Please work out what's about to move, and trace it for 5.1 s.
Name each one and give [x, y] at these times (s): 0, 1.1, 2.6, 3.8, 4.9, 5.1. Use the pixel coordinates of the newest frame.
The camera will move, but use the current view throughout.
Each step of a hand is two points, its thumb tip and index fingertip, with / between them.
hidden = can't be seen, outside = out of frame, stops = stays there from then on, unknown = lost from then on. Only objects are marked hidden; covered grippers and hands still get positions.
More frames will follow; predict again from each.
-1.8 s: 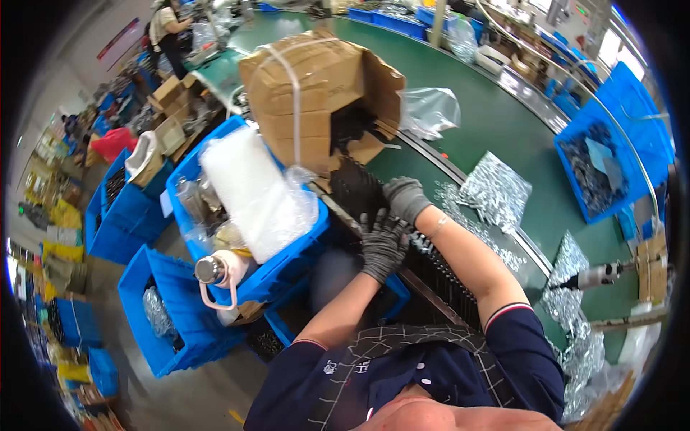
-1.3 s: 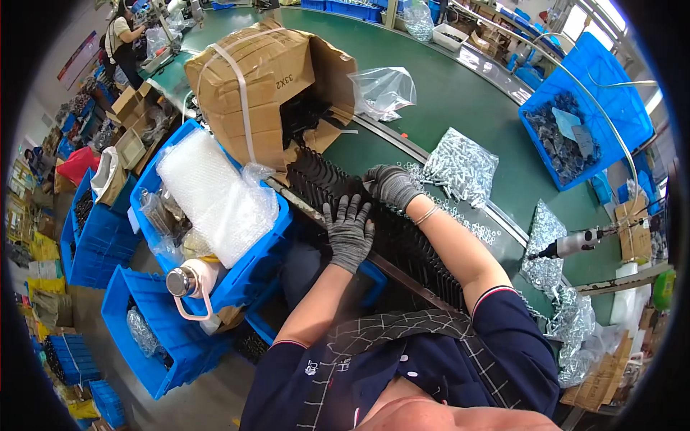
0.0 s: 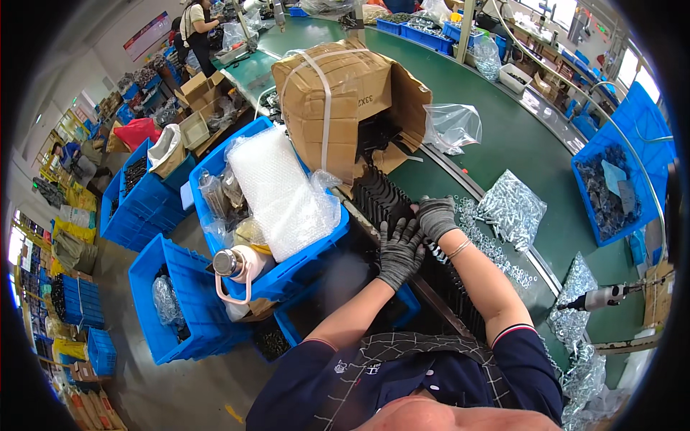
small silver bolt: hidden [482, 216] [418, 205] hidden hidden hidden
right hand: [415, 215]/[425, 205] [485, 223]/[486, 218] [418, 205]/[418, 200] [410, 212]/[414, 200] [418, 209]/[416, 201] [420, 207]/[418, 201]

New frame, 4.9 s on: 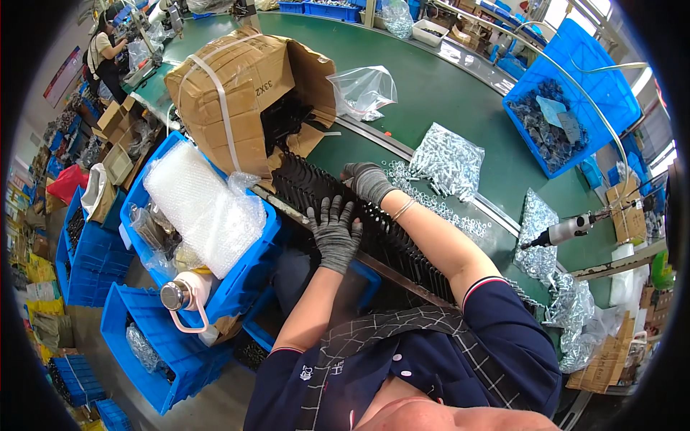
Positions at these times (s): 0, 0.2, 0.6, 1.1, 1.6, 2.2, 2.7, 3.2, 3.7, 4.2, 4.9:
small silver bolt: hidden hidden hidden hidden hidden hidden hidden hidden hidden [414, 164] [401, 193]
right hand: [346, 185]/[342, 177] [348, 183]/[344, 177] [348, 182]/[345, 177] [347, 185]/[348, 178] [345, 186]/[347, 181] [342, 190]/[344, 182] [341, 187]/[345, 177] [340, 186]/[344, 174] [339, 181]/[350, 179] [412, 176]/[412, 168] [410, 199]/[399, 194]

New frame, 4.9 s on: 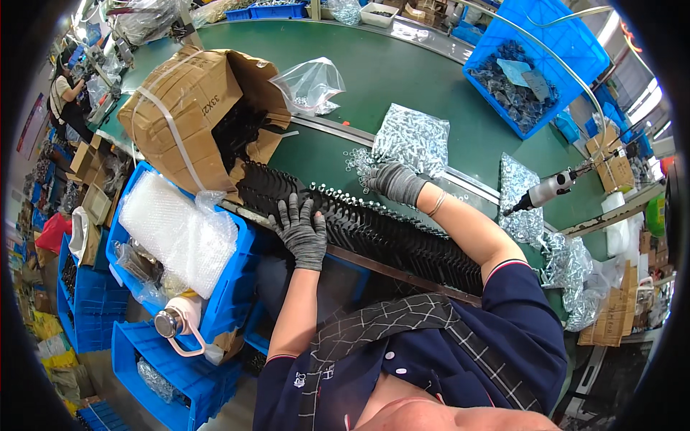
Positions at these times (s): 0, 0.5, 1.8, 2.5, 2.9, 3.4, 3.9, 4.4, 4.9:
small silver bolt: [369, 181] [345, 159] hidden hidden hidden hidden hidden hidden hidden
small silver bolt: hidden hidden hidden hidden hidden [366, 182] [366, 180] [297, 179] [289, 174]
right hand: [379, 186]/[367, 182] [352, 176]/[349, 169] [292, 184]/[297, 171] [370, 169]/[376, 165] [397, 169]/[397, 162] [378, 188]/[368, 184] [379, 187]/[371, 179] [299, 180]/[301, 175] [299, 177]/[296, 174]

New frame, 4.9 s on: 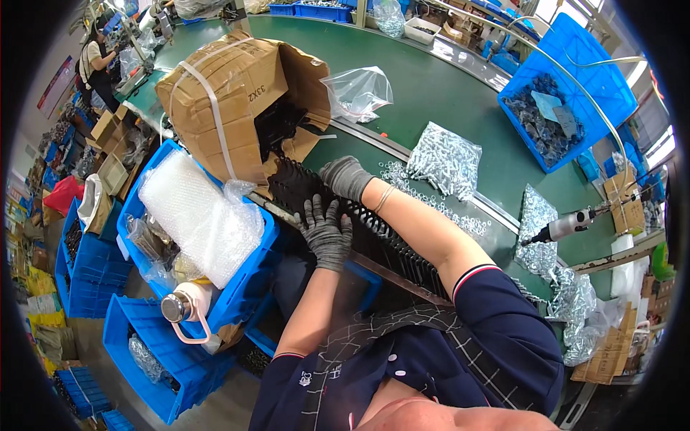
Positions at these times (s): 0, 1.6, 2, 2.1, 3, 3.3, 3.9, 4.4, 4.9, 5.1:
small silver bolt: hidden hidden hidden hidden hidden [412, 166] [400, 197] [395, 191] [319, 171] [315, 172]
right hand: [332, 180]/[328, 176] [321, 183]/[325, 172] [319, 184]/[326, 173] [320, 183]/[327, 172] [376, 173]/[377, 169] [420, 175]/[417, 166] [411, 205]/[399, 196] [402, 201]/[400, 196] [324, 177]/[325, 173] [322, 180]/[325, 176]

